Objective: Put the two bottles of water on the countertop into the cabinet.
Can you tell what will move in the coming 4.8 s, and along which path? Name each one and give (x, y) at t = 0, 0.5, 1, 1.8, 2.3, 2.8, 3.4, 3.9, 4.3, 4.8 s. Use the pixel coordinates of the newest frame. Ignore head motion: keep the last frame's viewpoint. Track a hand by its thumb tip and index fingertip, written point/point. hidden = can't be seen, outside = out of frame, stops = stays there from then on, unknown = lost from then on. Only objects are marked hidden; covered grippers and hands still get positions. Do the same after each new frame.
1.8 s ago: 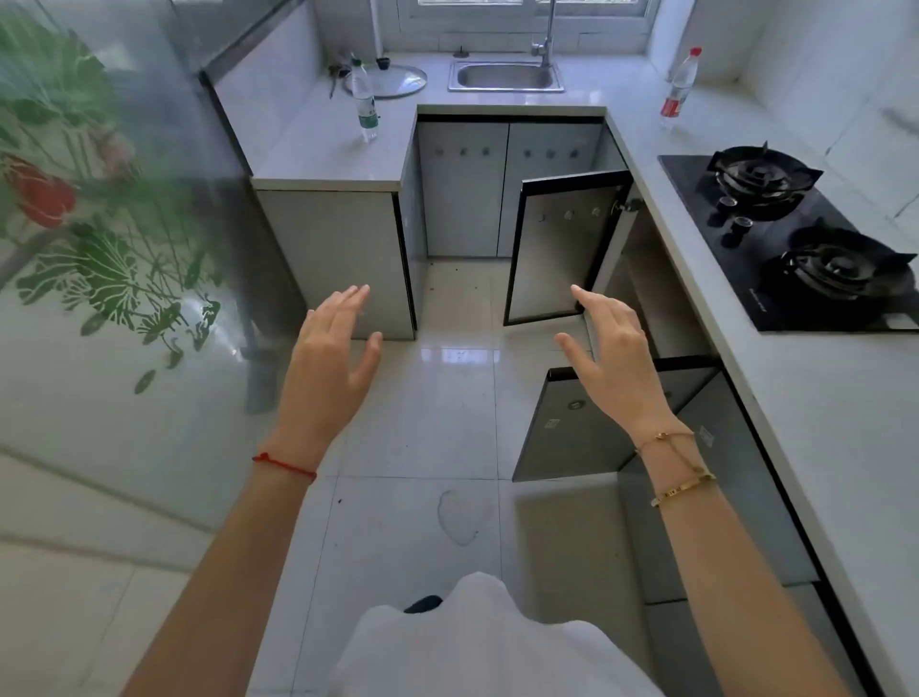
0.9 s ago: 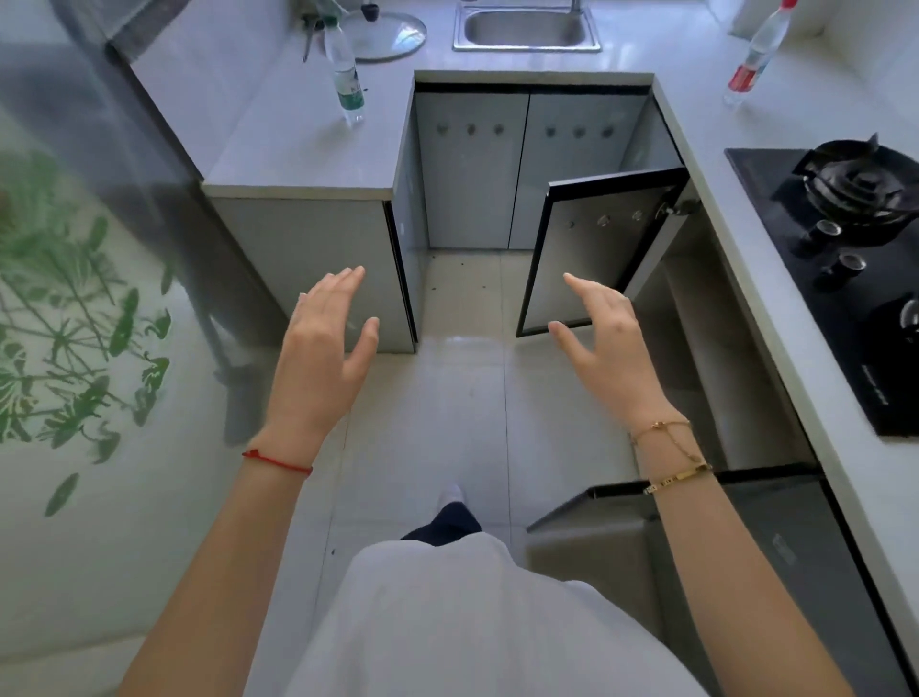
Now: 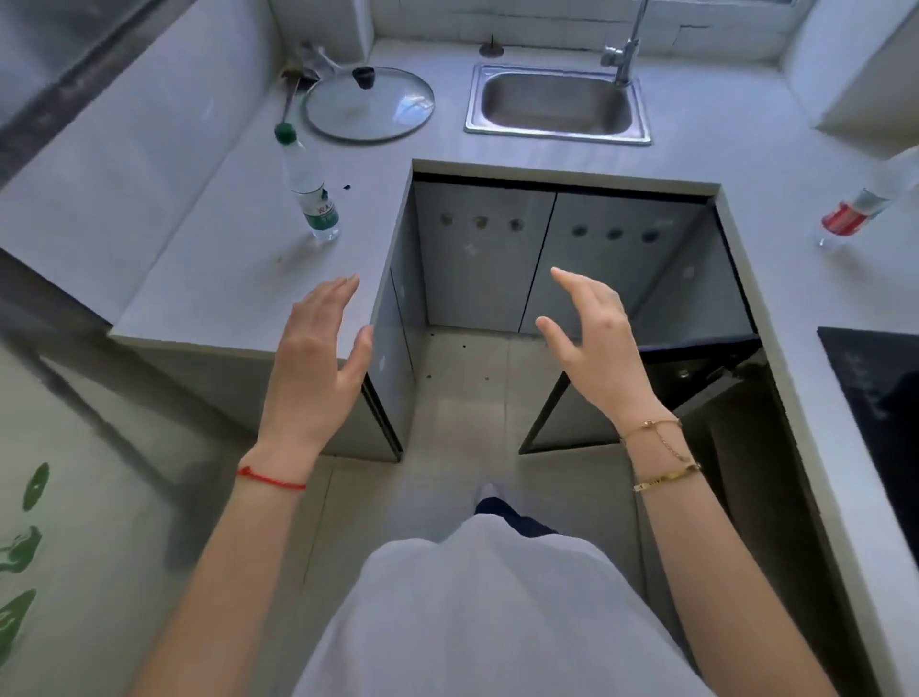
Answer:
green-capped water bottle: (309, 187) (309, 187) (309, 187) (315, 181) (385, 110) (542, 75) (741, 73) (793, 85) (791, 76) (717, 106)
red-capped water bottle: (866, 203) (866, 203) (866, 203) (866, 203) (866, 203) (866, 203) (866, 203) (876, 194) (851, 184) (711, 218)
left hand: (364, 327)/(353, 281) (370, 193)/(349, 159) (324, 115)/(304, 85) (301, 143)/(292, 122) (384, 72)/(385, 54) (552, 49)/(565, 31) (749, 59)/(772, 45) (803, 82)/(828, 72) (799, 86)/(824, 76) (729, 127)/(754, 125)
right hand: (544, 319)/(558, 272) (509, 170)/(511, 133) (438, 93)/(435, 63) (419, 74)/(415, 49) (495, 63)/(501, 35) (644, 81)/(668, 60) (892, 119)/outside outside (886, 146)/(911, 145) (740, 186)/(767, 189)

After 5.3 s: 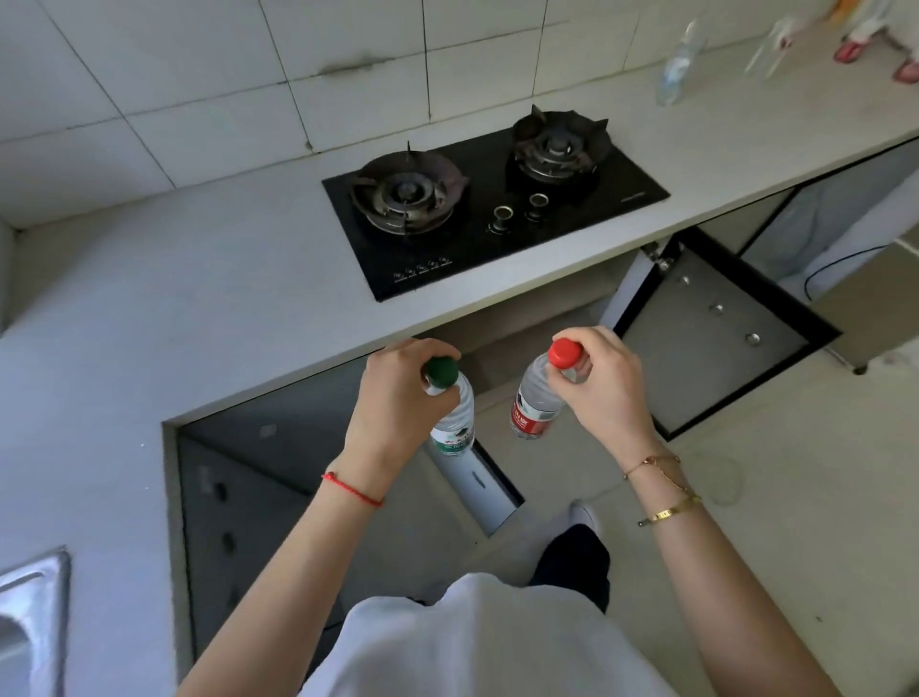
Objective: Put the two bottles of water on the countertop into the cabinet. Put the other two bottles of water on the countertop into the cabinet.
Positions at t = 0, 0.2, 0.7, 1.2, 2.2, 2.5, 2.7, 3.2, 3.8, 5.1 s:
green-capped water bottle: (449, 410) (504, 384) (535, 353) (475, 379) (433, 391) stops
red-capped water bottle: (543, 392) (581, 361) (573, 323) (497, 366) (450, 384) stops
left hand: (448, 388)/(459, 355) (516, 361)/(523, 330) (553, 328)/(547, 306) (485, 364)/(477, 356) (439, 381)/(436, 375) (442, 385)/(432, 373) (451, 387)/(436, 376) (506, 365)/(485, 347) (610, 296)/(586, 272) outside
right hand: (553, 370)/(558, 347) (595, 335)/(599, 317) (587, 300)/(585, 288) (504, 352)/(501, 345) (452, 375)/(455, 373) (458, 380)/(453, 367) (469, 379)/(463, 366) (540, 328)/(529, 308) (671, 275)/(660, 243) outside

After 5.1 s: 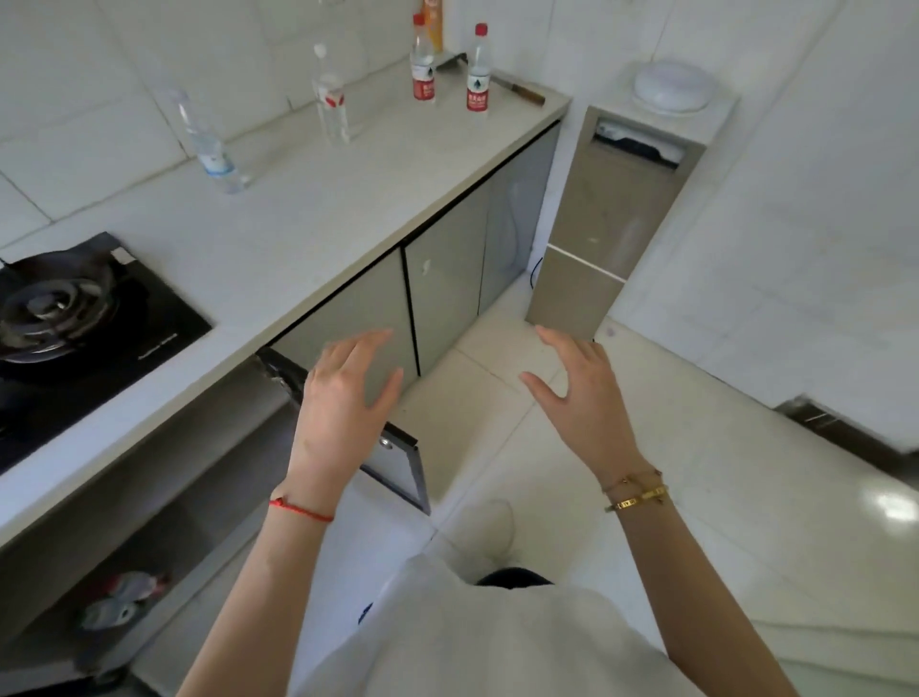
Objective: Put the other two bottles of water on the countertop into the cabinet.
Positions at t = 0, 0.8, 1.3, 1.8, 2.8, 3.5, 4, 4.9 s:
blue-label water bottle: (208, 147) (208, 147) (208, 147) (208, 147) (211, 145) (278, 113) (301, 123) (466, 274)
white-capped water bottle with red-and-white label: (330, 98) (330, 98) (330, 98) (330, 98) (330, 98) (330, 98) (335, 94) (418, 232)
left hand: (392, 375)/(384, 337) (432, 191)/(420, 167) (375, 106)/(359, 85) (318, 71)/(297, 53) (190, 91)/(182, 80) (269, 62)/(258, 45) (301, 68)/(285, 51) (479, 212)/(464, 206)
right hand: (526, 373)/(540, 330) (514, 177)/(514, 151) (432, 92)/(427, 71) (368, 60)/(356, 41) (274, 63)/(267, 47) (324, 55)/(315, 37) (335, 48)/(326, 32) (429, 177)/(413, 169)

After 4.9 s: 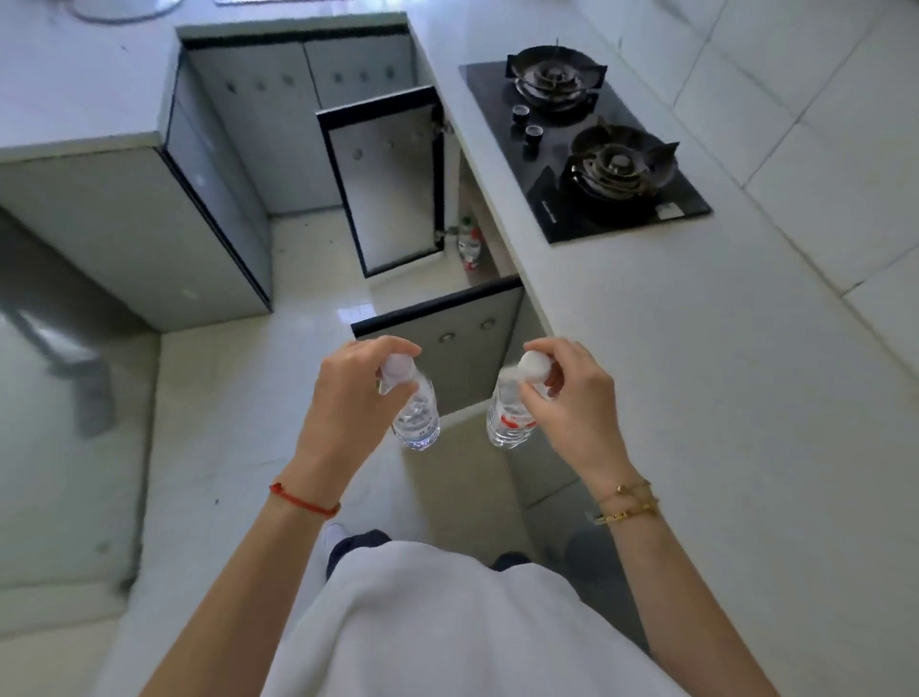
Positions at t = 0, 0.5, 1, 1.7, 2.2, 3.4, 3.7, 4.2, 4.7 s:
blue-label water bottle: (411, 405) (164, 383) (121, 293) (233, 148) (299, 125) (466, 251) (474, 263) stops
white-capped water bottle with red-and-white label: (515, 404) (272, 371) (215, 293) (276, 166) (329, 156) (468, 263) (477, 274) (479, 279) (479, 281)
left hand: (410, 387)/(415, 357) (126, 364)/(119, 332) (81, 257)/(80, 231) (209, 108)/(213, 91) (280, 84)/(287, 76) (460, 234)/(465, 233) (471, 247)/(474, 248) (473, 247)/(485, 247) (438, 204)/(450, 201)
right hand: (523, 383)/(528, 352) (246, 343)/(244, 317) (181, 256)/(179, 234) (257, 128)/(257, 112) (316, 119)/(319, 109) (464, 247)/(470, 245) (473, 259)/(479, 258) (475, 261)/(487, 263) (455, 227)/(469, 231)

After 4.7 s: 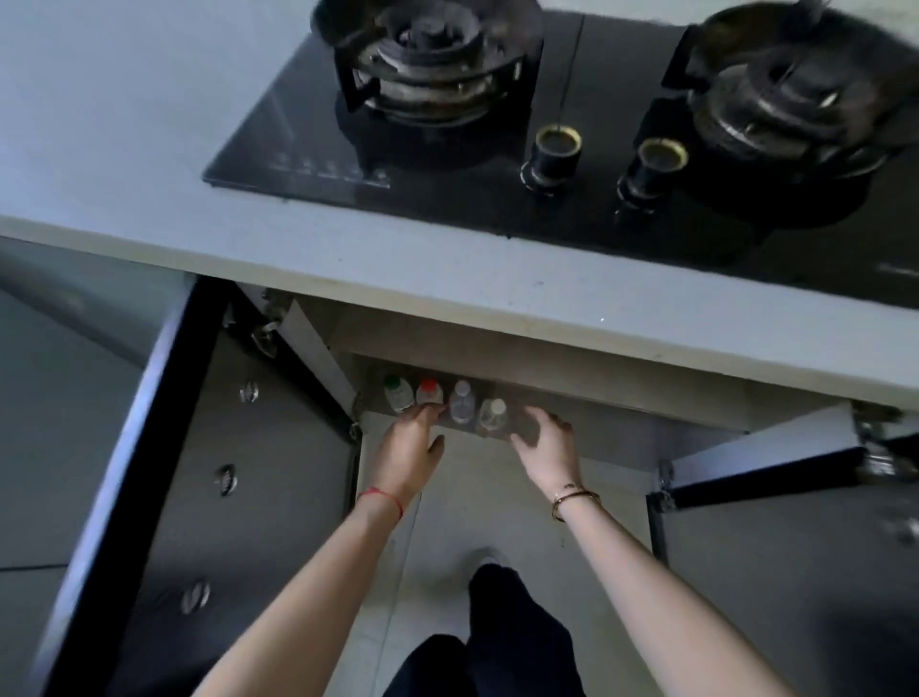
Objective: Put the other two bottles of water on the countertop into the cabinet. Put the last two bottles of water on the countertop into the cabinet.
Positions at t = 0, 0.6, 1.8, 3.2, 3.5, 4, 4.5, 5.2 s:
left hand: (438, 441)/(443, 411) outside/(375, 614) unknown
right hand: (513, 435)/(526, 411) outside/(848, 589) unknown

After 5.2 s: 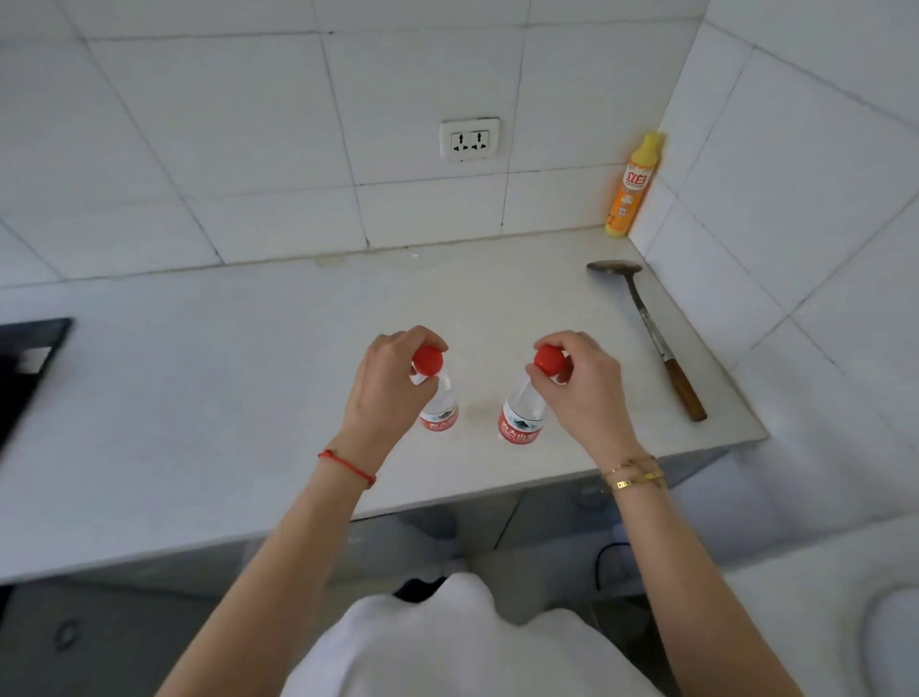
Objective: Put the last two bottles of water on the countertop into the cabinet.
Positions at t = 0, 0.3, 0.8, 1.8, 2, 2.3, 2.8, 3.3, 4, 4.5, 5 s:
red-capped water bottle: (437, 392) (365, 570) outside hidden hidden outside outside outside outside (19, 599) (17, 602)
red-capped water bottle: (528, 400) (485, 522) outside outside outside outside outside outside outside (43, 591) (41, 597)
left hand: (424, 380)/(441, 353) (340, 581)/(351, 539) outside unknown
right hand: (529, 368)/(538, 346) (475, 503)/(478, 478) outside unknown

